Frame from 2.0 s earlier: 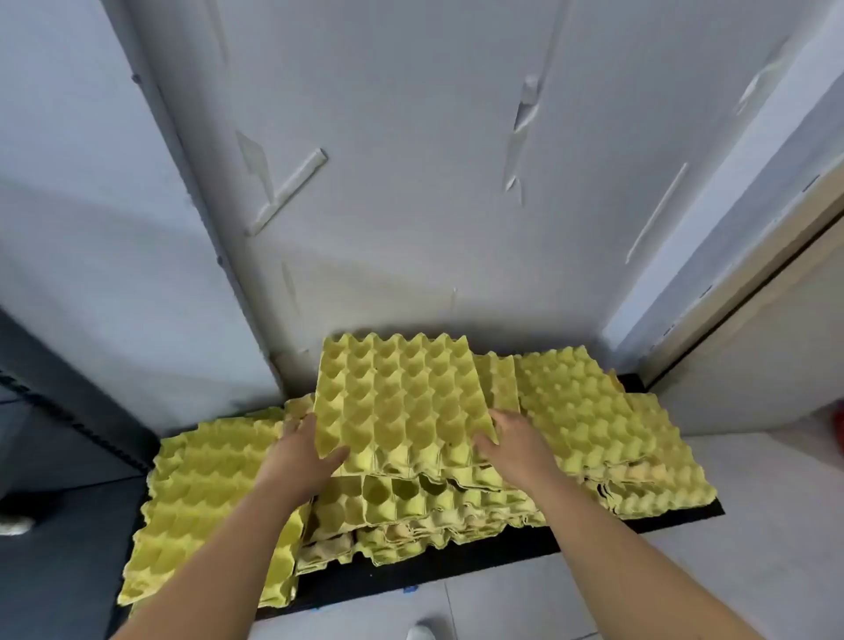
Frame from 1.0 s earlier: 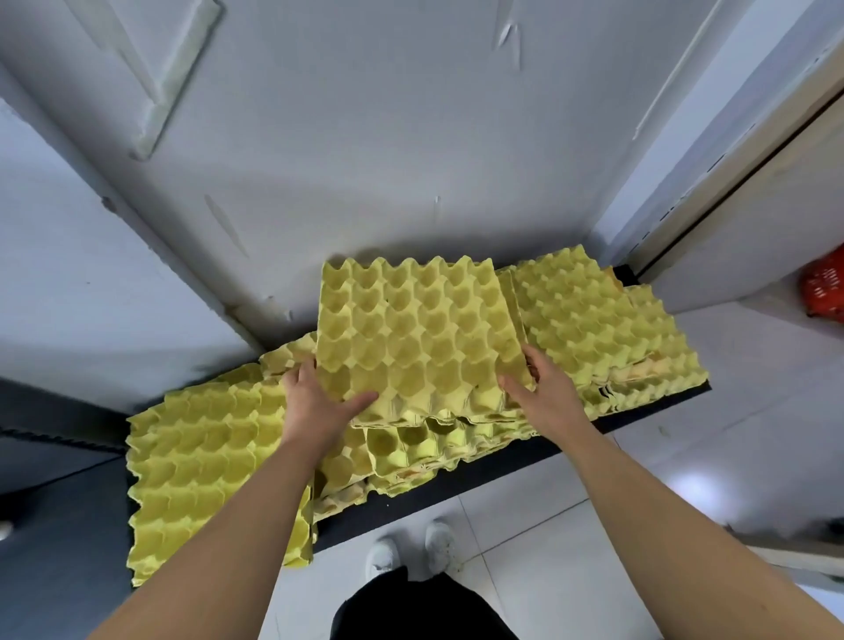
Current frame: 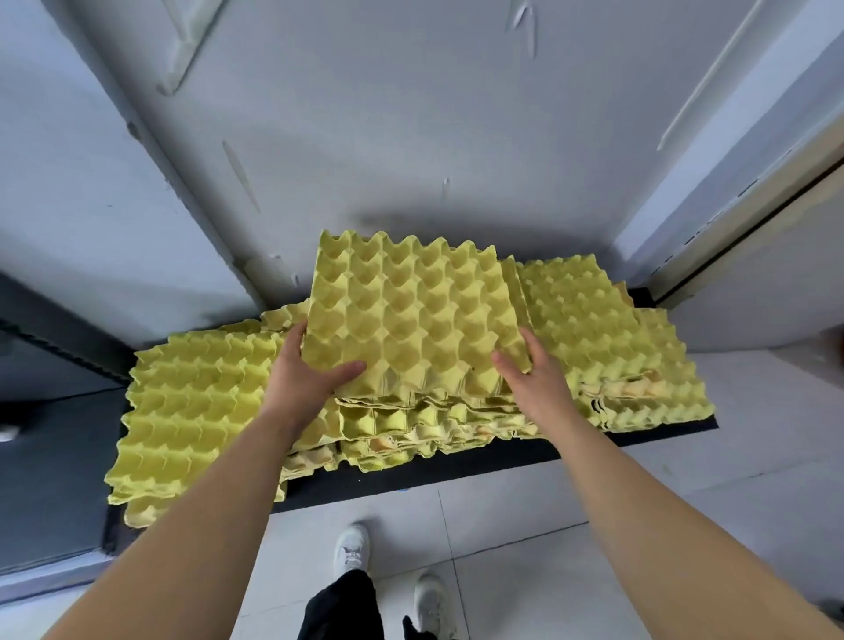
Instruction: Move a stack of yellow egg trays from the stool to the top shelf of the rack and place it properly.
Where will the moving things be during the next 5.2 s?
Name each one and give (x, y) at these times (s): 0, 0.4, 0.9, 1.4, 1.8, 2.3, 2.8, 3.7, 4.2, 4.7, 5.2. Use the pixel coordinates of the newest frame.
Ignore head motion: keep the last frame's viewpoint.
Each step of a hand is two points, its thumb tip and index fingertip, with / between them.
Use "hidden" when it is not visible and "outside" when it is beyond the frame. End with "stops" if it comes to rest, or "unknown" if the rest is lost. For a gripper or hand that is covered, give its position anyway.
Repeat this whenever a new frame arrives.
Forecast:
stack of yellow egg trays: (413, 319) (430, 320) (431, 325) (308, 306) outside hidden hidden hidden hidden hidden hidden
left hand: (365, 363)/(310, 316) (379, 365)/(326, 316) (375, 366)/(327, 312) (220, 408)/(135, 320) unknown
right hand: (491, 348)/(520, 321) (520, 346)/(545, 316) (526, 349)/(545, 320) (475, 315)/(503, 248) outside/(94, 260) unknown

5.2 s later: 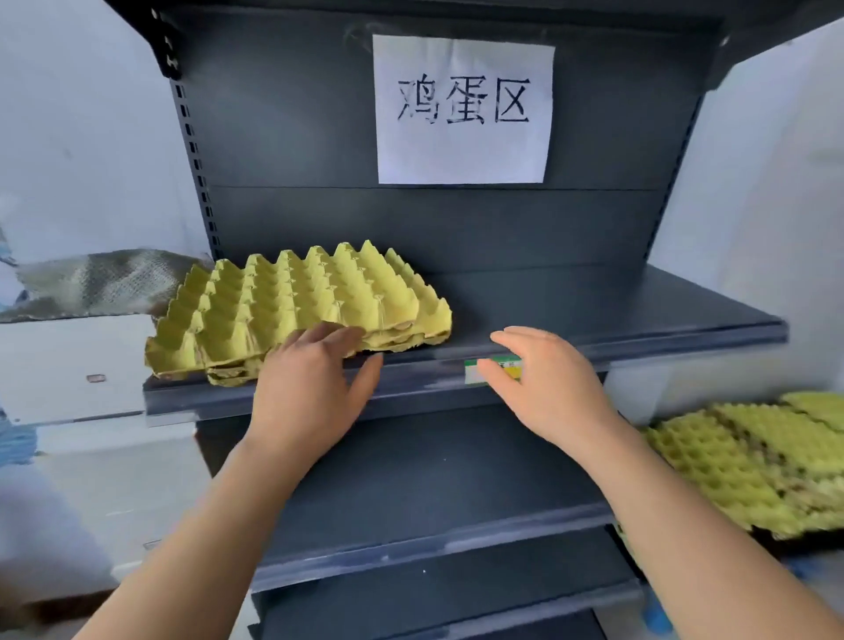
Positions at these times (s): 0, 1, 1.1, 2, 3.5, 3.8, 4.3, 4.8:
stack of yellow egg trays: (705, 462) (705, 462) (705, 462) (713, 465) (811, 391) outside outside outside
left hand: (378, 358)/(361, 339) outside outside (719, 485)/(679, 475) outside/(775, 405) outside outside outside
right hand: (482, 354)/(490, 329) outside outside (784, 478)/(780, 468) outside outside outside outside

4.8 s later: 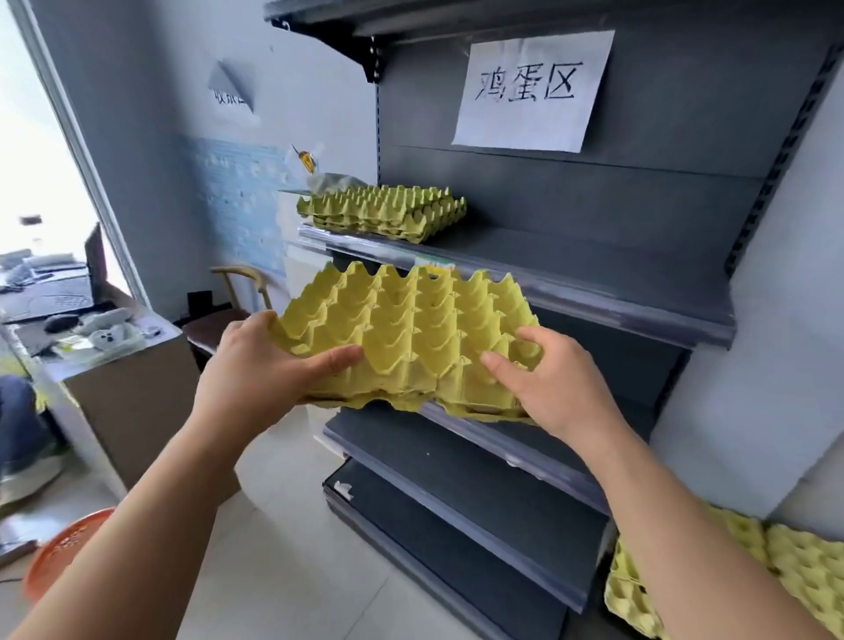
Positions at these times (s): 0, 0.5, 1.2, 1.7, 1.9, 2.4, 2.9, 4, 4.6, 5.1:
stack of yellow egg trays: (409, 337) (391, 214) (400, 190) (418, 199) (423, 203) (426, 206) (407, 190) stops
stack of yellow egg trays: (811, 567) (811, 567) (811, 567) (811, 567) (811, 567) (811, 567) (811, 567) (811, 567) (811, 567) outside
left hand: (364, 351)/(304, 329) (339, 207)/(302, 210) (340, 172)/(317, 159) (348, 176)/(334, 172) (350, 175)/(337, 179) (351, 176)/(337, 167) (407, 222)/(416, 219) outside outside outside
right hand: (482, 350)/(516, 318) (424, 200)/(459, 182) (394, 172)/(429, 164) (400, 175)/(435, 166) (401, 177)/(437, 171) (400, 176)/(434, 168) (444, 228)/(467, 216) outside outside outside

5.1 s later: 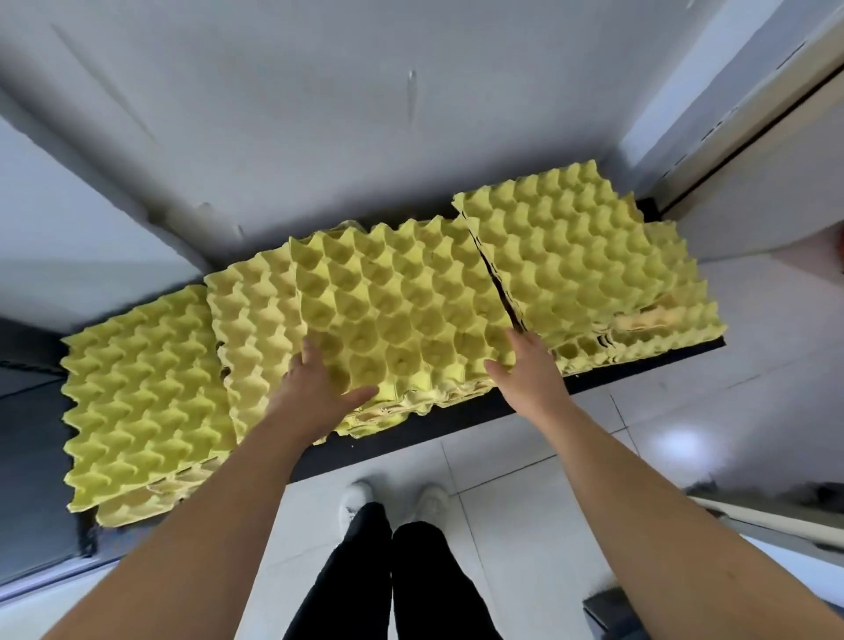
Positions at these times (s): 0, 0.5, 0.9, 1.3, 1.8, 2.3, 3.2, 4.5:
stack of yellow egg trays: (402, 306) (396, 302) (369, 277) (266, 256) hidden hidden hidden hidden
left hand: (376, 390)/(309, 332) (375, 372)/(289, 318) (332, 365)/(232, 298) (208, 443)/(33, 354) unknown
right hand: (487, 359)/(506, 327) (470, 347)/(489, 329) (456, 340)/(499, 317) (409, 346)/(479, 269) unknown

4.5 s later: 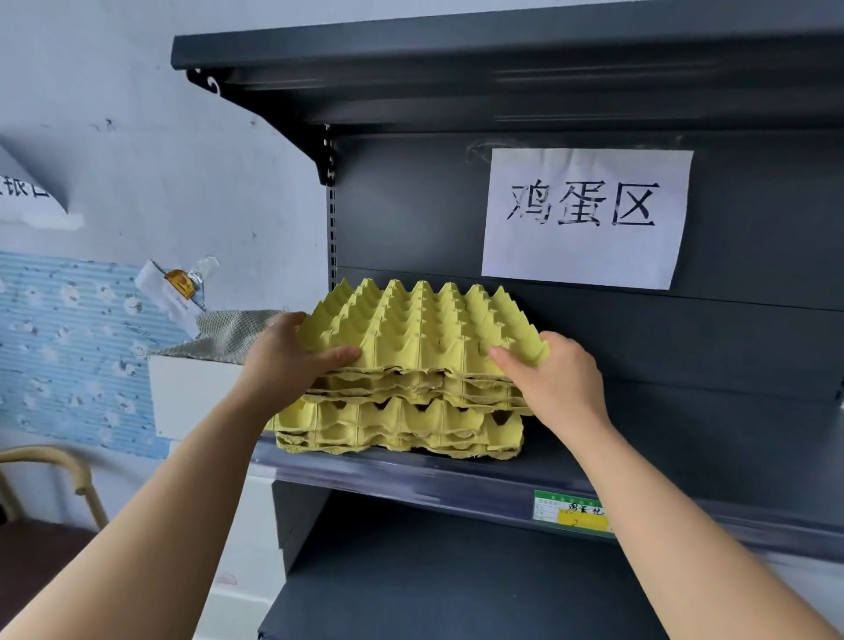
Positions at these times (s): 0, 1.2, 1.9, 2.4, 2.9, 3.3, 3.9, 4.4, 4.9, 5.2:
stack of yellow egg trays: (419, 330) hidden hidden hidden hidden hidden hidden hidden (379, 336) (379, 336)
left hand: (363, 348)/(311, 314) outside outside outside outside outside outside outside outside outside
right hand: (489, 345)/(518, 365) outside outside outside outside outside outside outside outside outside

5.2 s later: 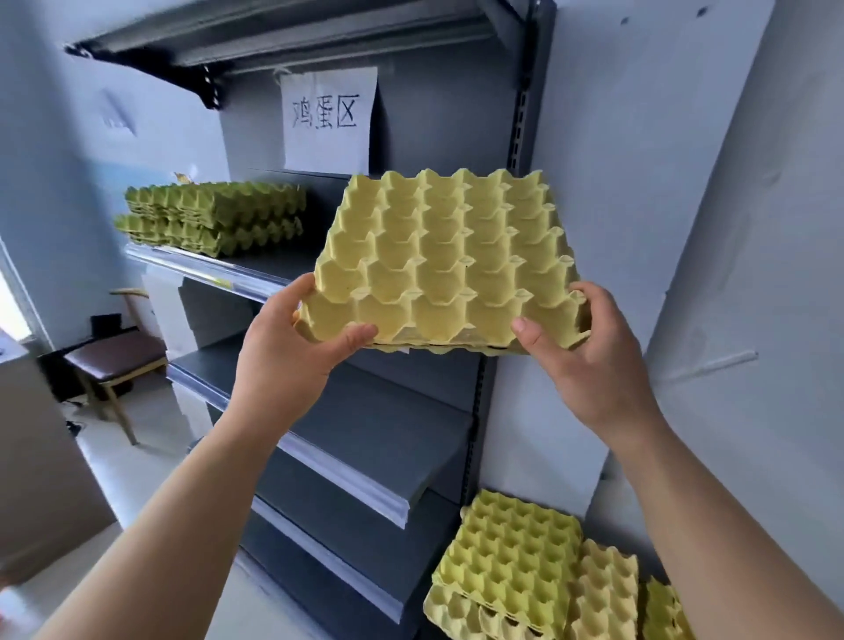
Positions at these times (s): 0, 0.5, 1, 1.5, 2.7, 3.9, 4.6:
stack of pale yellow egg trays: (444, 261) (226, 198) (184, 155) (173, 153) (140, 157) hidden hidden
left hand: (375, 326)/(319, 268) (149, 235)/(109, 200) (127, 173)/(97, 153) (134, 156)/(123, 144) (177, 193)/(192, 187) (662, 549)/(675, 534) outside
right hand: (519, 317)/(566, 277) (261, 223)/(323, 199) (208, 167)/(258, 151) (182, 160)/(224, 157) (205, 197)/(231, 184) (751, 623)/(794, 620) outside

